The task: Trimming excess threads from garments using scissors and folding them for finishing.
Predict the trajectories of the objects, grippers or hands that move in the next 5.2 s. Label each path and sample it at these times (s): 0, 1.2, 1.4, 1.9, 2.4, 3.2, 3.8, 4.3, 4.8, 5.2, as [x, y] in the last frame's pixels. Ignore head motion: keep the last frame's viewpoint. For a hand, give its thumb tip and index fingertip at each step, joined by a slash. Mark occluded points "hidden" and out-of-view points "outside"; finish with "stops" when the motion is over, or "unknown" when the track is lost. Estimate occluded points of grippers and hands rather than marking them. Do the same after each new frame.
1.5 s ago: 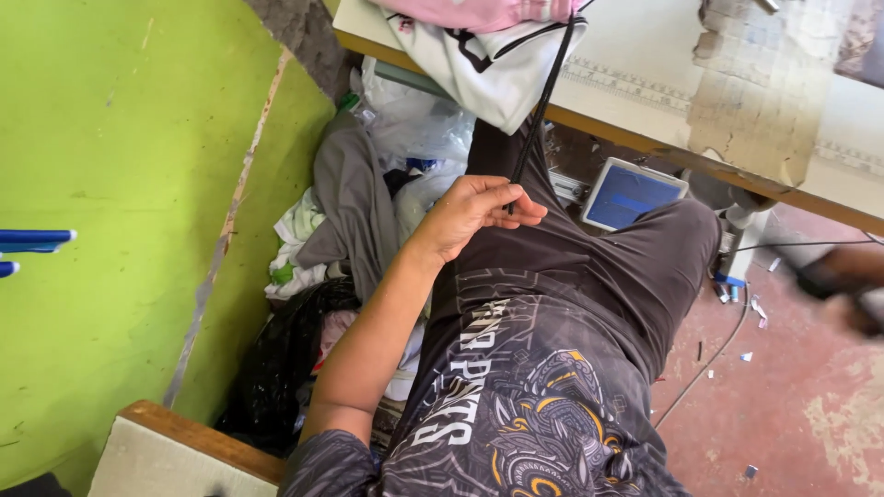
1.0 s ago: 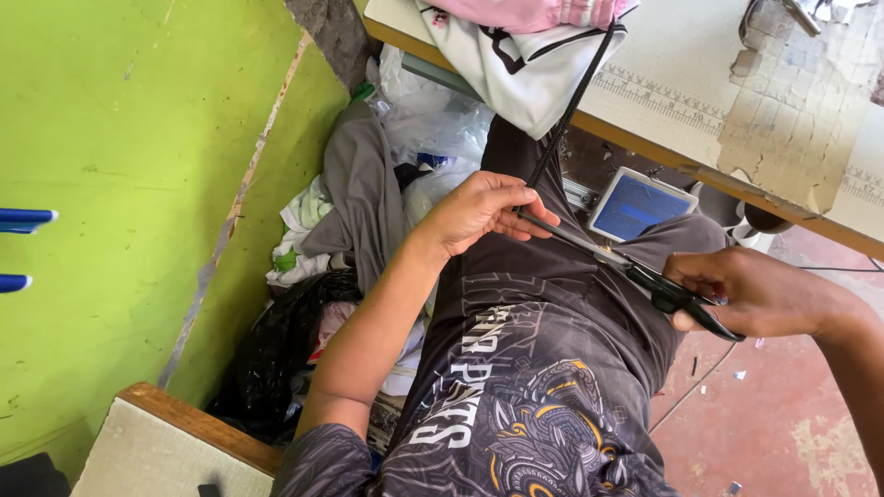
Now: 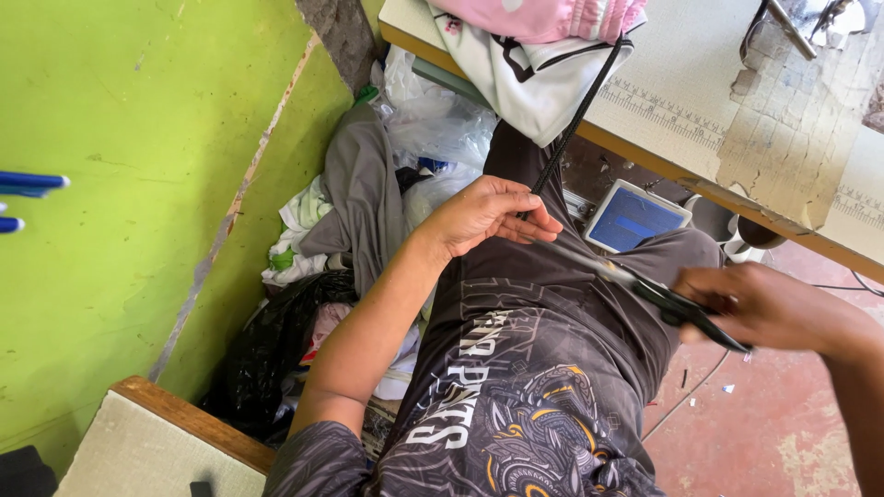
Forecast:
black-handled scissors: [652, 293] outside stops
pink and white drawstring shorts: [539, 47] outside outside outside outside outside outside outside outside outside
left hand: [540, 202]/[549, 222] [594, 217]/[558, 237] [604, 216]/[560, 244] [623, 225]/[602, 212] [608, 225]/[588, 225] [548, 173]/[553, 203] [601, 175]/[607, 184] [582, 138]/[579, 145] [569, 130]/[568, 133] [557, 127]/[567, 124]
right hand: [684, 339]/[692, 320] [601, 226]/[601, 208] [620, 222]/[612, 214] [599, 225]/[609, 212] [599, 222]/[604, 212] [590, 224]/[591, 220] [576, 231]/[576, 225] [589, 124]/[594, 113] [567, 104]/[573, 98] [559, 124]/[566, 102]

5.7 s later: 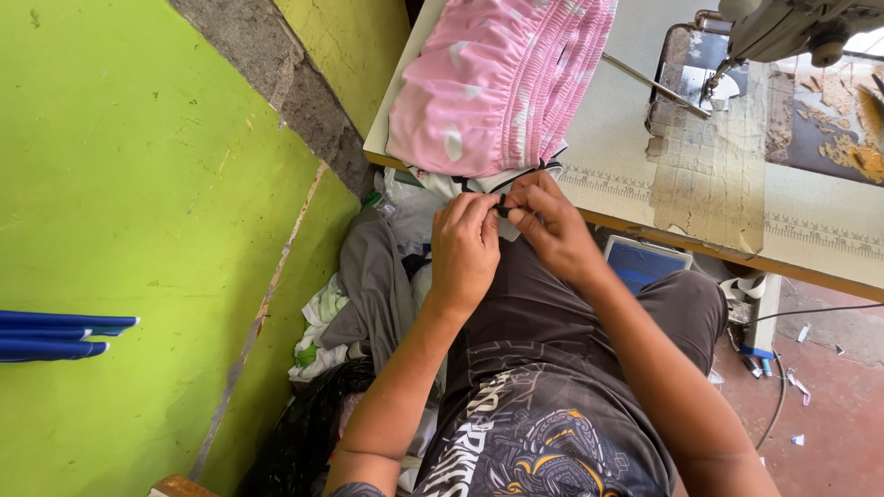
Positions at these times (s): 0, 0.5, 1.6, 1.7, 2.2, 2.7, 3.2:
left hand: [492, 209]/[500, 200] [503, 211]/[503, 207] [491, 199]/[501, 203] [491, 188]/[512, 207] [560, 224]/[560, 239] [554, 228]/[550, 250] [560, 211]/[556, 206]
right hand: [510, 209]/[505, 208] [513, 213]/[511, 209] [515, 207]/[514, 195] [512, 206]/[512, 194] [578, 134]/[556, 164] [559, 127]/[560, 154] [591, 137]/[573, 163]

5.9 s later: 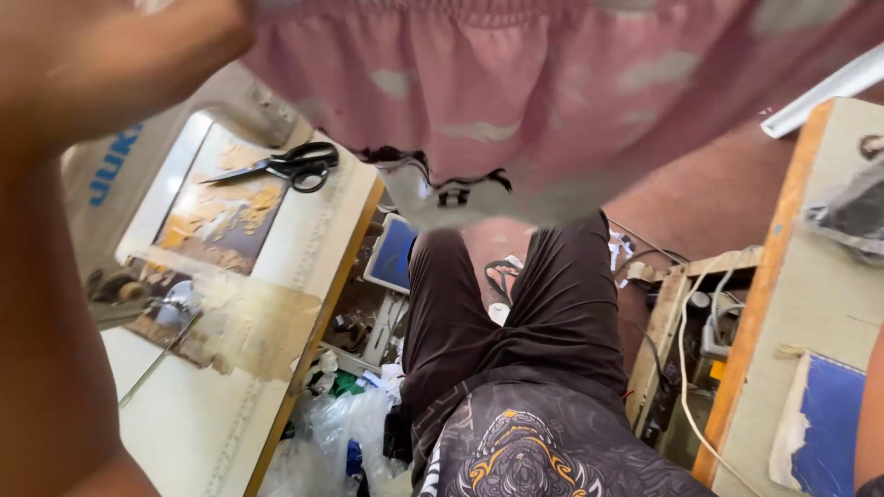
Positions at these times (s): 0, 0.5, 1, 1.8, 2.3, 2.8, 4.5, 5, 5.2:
pink and white drawstring shorts: [525, 104] [542, 120] [558, 135] [517, 285] [506, 237] [500, 227] [574, 105] [455, 262] [482, 302]

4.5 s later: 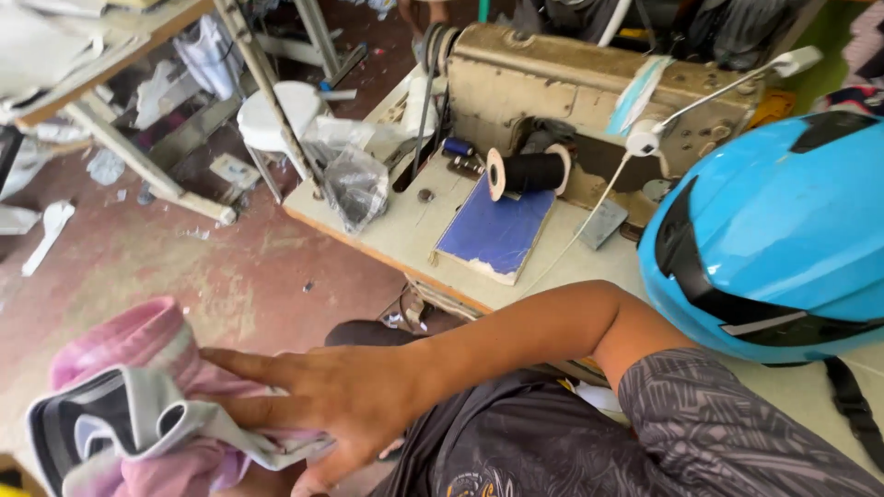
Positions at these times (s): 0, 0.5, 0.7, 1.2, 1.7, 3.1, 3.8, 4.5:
pink and white drawstring shorts: [155, 407] outside outside outside outside outside stops
right hand: [293, 483]/[203, 404] [308, 478]/[262, 481] [293, 479]/outside outside outside outside outside outside

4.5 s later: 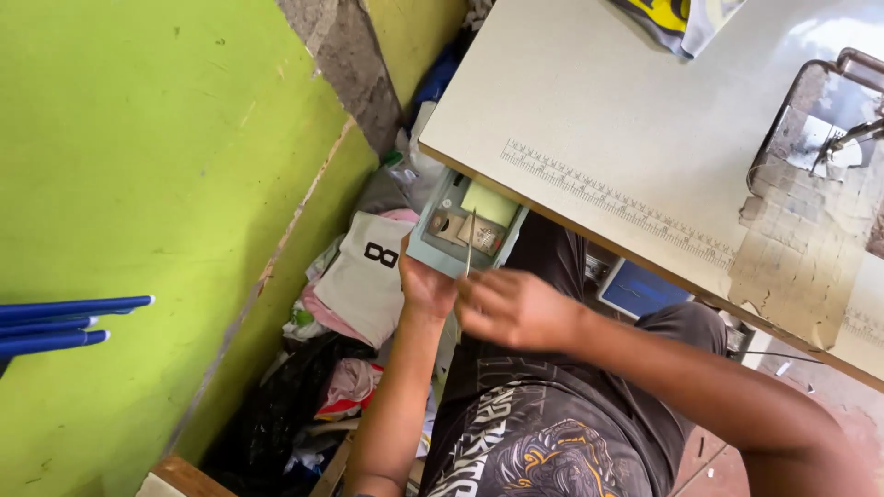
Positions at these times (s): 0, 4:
left hand: [414, 230]/[443, 212] [589, 300]/[578, 293]

